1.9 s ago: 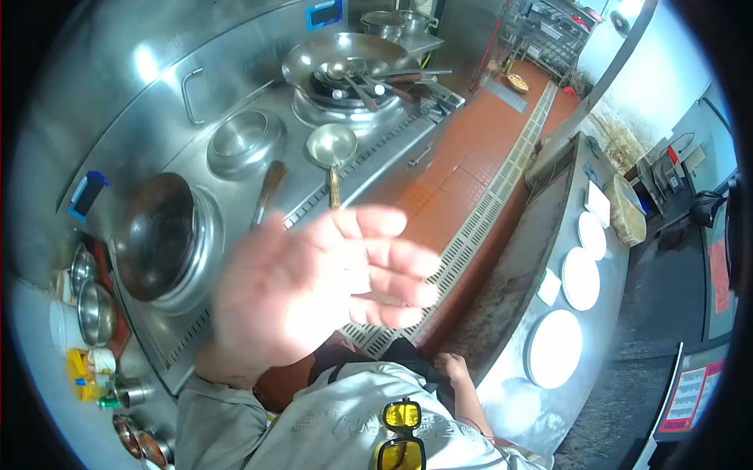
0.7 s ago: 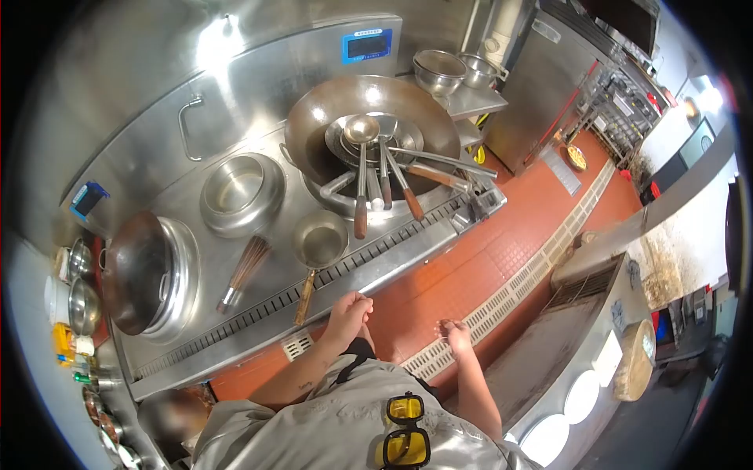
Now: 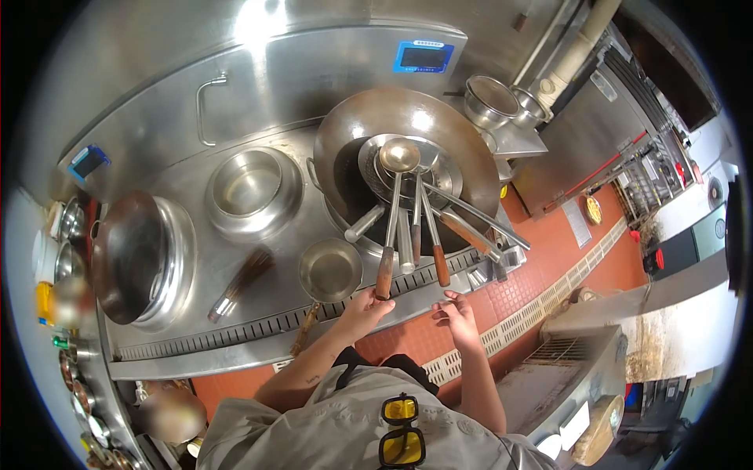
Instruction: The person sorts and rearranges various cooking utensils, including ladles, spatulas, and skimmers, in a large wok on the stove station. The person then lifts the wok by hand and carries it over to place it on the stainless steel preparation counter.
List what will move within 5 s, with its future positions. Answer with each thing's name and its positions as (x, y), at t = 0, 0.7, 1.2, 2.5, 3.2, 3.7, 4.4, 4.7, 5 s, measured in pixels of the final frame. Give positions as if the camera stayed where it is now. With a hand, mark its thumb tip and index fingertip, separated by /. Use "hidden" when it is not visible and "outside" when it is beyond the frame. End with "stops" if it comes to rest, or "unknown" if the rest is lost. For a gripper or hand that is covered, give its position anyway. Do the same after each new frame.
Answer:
steel ladle with wooden handle: (394, 206) (395, 198) (393, 193) (393, 244) (425, 222) (427, 215) (421, 214) stops
left hand: (392, 305)/(387, 299) (406, 281)/(399, 295) (435, 309)/(434, 314) (407, 395)/(411, 383) (462, 318)/(463, 319) (470, 291)/(468, 297) (428, 296)/(433, 304) (376, 271)/(387, 284) (398, 262)/(402, 279)
right hand: (444, 303)/(445, 293) (436, 312)/(431, 319) (445, 308)/(430, 317) (405, 387)/(385, 380) (458, 304)/(441, 310) (476, 285)/(461, 295) (462, 287)/(451, 299) stops

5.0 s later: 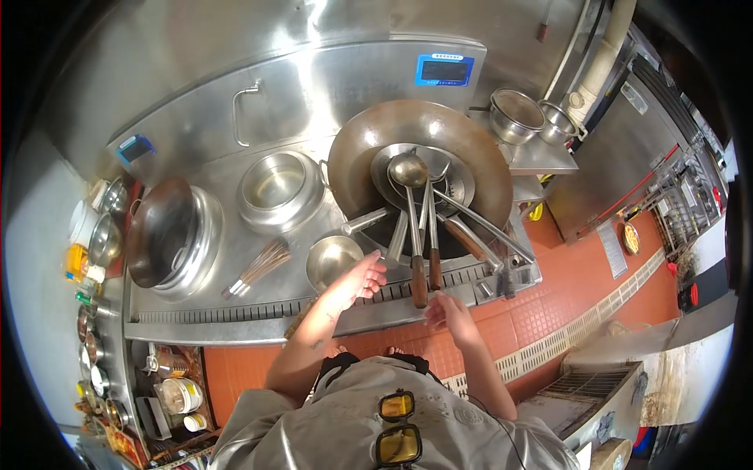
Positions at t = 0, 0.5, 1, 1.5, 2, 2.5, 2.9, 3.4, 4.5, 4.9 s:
large perforated steel skimmer: (409, 192) (404, 193) (397, 181) (390, 175) (388, 177) (386, 175) (387, 175) (387, 174) (389, 166) (388, 165)
strainer with wooden handle: (454, 231) (454, 231) (454, 231) (454, 231) (454, 231) (454, 231) (454, 231) (454, 231) (452, 250) (453, 250)
left hand: (376, 252)/(382, 271) (398, 251)/(402, 259) (403, 248)/(402, 257) (402, 237)/(402, 248) (399, 239)/(401, 253) (395, 242)/(395, 255) (394, 242)/(395, 253) (397, 246)/(403, 250) (404, 242)/(400, 246) (403, 243)/(401, 247)
right hand: (441, 292)/(431, 305) (445, 299)/(436, 304) (455, 306)/(447, 307) (455, 311)/(448, 312) (424, 265)/(411, 267) (417, 258)/(403, 253) (418, 254)/(403, 254) (426, 258)/(414, 262) (469, 262)/(451, 273) (462, 258)/(456, 265)

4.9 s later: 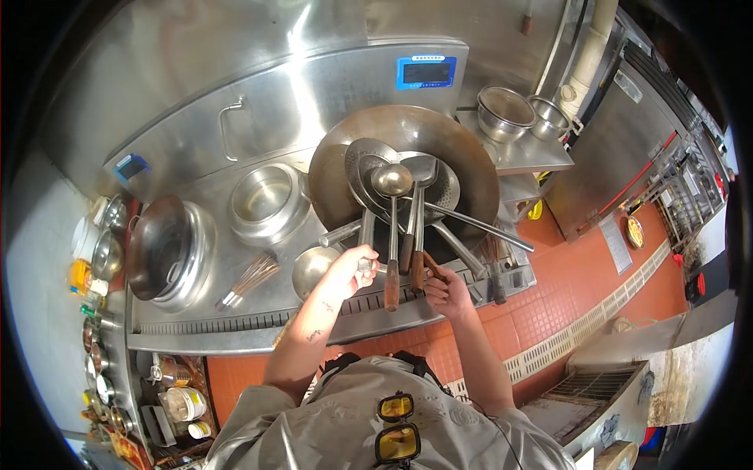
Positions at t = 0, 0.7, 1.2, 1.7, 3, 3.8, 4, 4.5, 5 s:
large perforated steel skimmer: (366, 174) (366, 176) (367, 177) (365, 162) (295, 180) (214, 269) (195, 289) (160, 303) (146, 278)
left hand: (374, 254)/(372, 258) (377, 260)/(377, 263) (375, 259)/(378, 262) (370, 257)/(369, 260) (296, 319)/(307, 312) (212, 435)/(216, 424) (195, 450)/(202, 441) (164, 436)/(169, 425) (128, 364)/(132, 357)
right hand: (441, 266)/(434, 274) (442, 267)/(435, 276) (439, 267)/(431, 274) (439, 272)/(430, 280) (447, 265)/(435, 280) (258, 397)/(258, 402) (217, 415)/(216, 419) (171, 417)/(175, 414) (134, 359)/(136, 354)

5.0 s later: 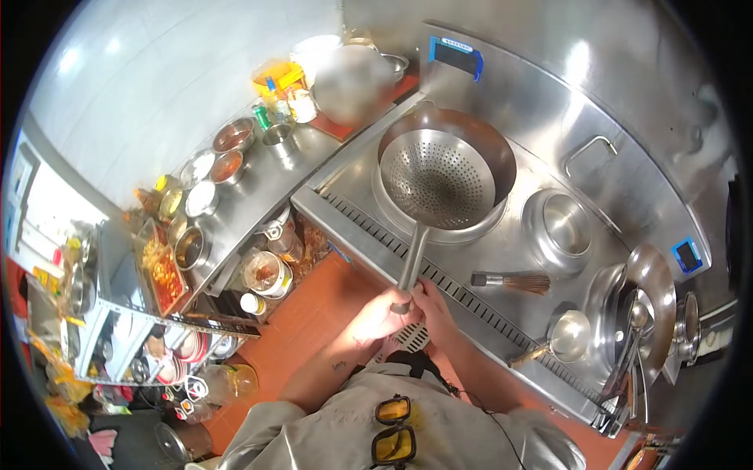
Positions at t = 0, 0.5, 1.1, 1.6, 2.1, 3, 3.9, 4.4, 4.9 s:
large perforated steel skimmer: (435, 184) (437, 173) (438, 176) (434, 169) stops
left hand: (405, 295)/(418, 291) (395, 222)/(407, 226) (371, 192)/(374, 197) (344, 150)/(346, 166) (362, 219)/(358, 230) (465, 424)/(461, 423) (572, 430)/(572, 426) (588, 409)/(584, 410) (599, 418)/(596, 419)
right hand: (414, 292)/(408, 279) (406, 223)/(398, 226) (385, 208)/(379, 208) (398, 279)/(390, 278) (401, 346)/(401, 340) outside (557, 467)/(556, 463) (619, 435)/(620, 432) (652, 419)/(653, 416)

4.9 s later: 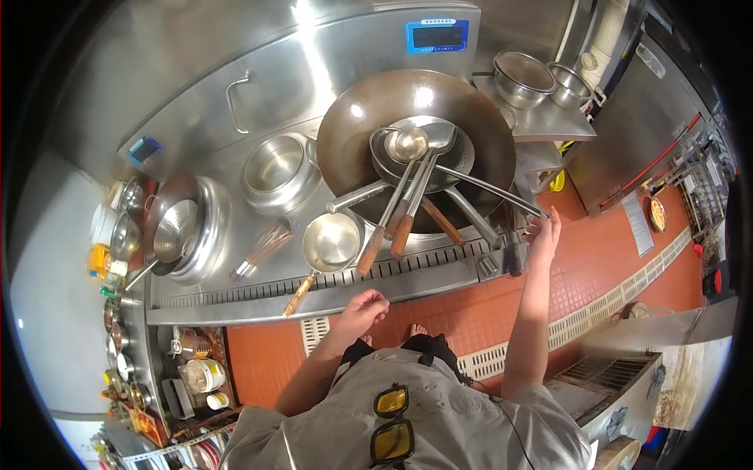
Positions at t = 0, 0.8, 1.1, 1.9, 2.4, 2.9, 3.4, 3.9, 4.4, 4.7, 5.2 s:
large perforated steel skimmer: (449, 164) (449, 164) (449, 164) (450, 164) (452, 158) (455, 133) (474, 117) (509, 107) (444, 119) (333, 128) (186, 228)
long all-steel ladle: (486, 187) (474, 211) (461, 230) (452, 222) (447, 220) (441, 223) stops
left hand: (386, 303)/(386, 306) (380, 286)/(369, 281) (396, 290)/(389, 280) (480, 246)/(476, 251) (472, 247)/(470, 253) (462, 254)/(462, 265) (457, 254)/(458, 263) (450, 253)/(459, 267) (387, 328)/(392, 339) (327, 361)/(336, 367) (265, 407)/(271, 405)
right hand: (544, 216)/(551, 208) (517, 256)/(521, 244) (483, 281)/(491, 263) (497, 222)/(484, 242) (479, 230)/(481, 237) (489, 221)/(492, 223) (502, 219)/(508, 220) (535, 216)/(535, 216) (489, 242)/(476, 242) (368, 291)/(351, 289) (205, 345)/(199, 348)

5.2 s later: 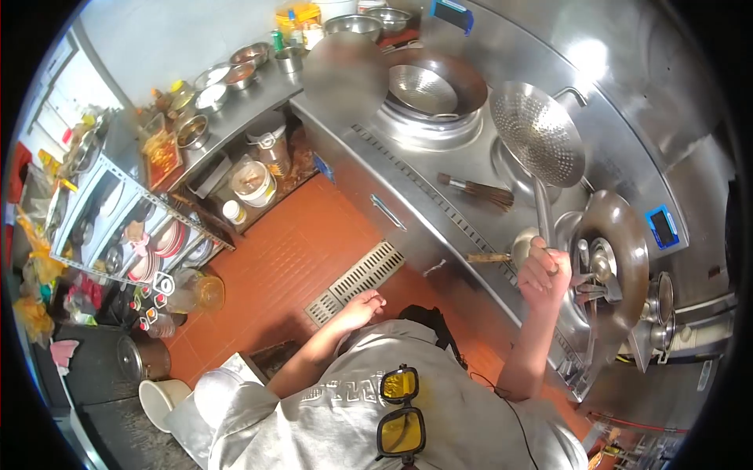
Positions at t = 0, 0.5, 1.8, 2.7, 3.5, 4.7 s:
large perforated steel skimmer: (419, 90) (419, 90) (401, 78) (416, 86) (425, 84) (425, 84)
large perforated steel skimmer: (537, 141) (464, 97) (429, 94) stops
left hand: (380, 301)/(384, 305) (340, 244)/(345, 251) (346, 46)/(340, 63) (349, 47)/(345, 59) (359, 117)/(347, 122) (409, 334)/(403, 327)
right hand: (554, 252)/(545, 245) (485, 169)/(474, 162) (420, 98)/(422, 104) (431, 104)/(423, 106) (407, 171)/(405, 172) (388, 398)/(404, 412)

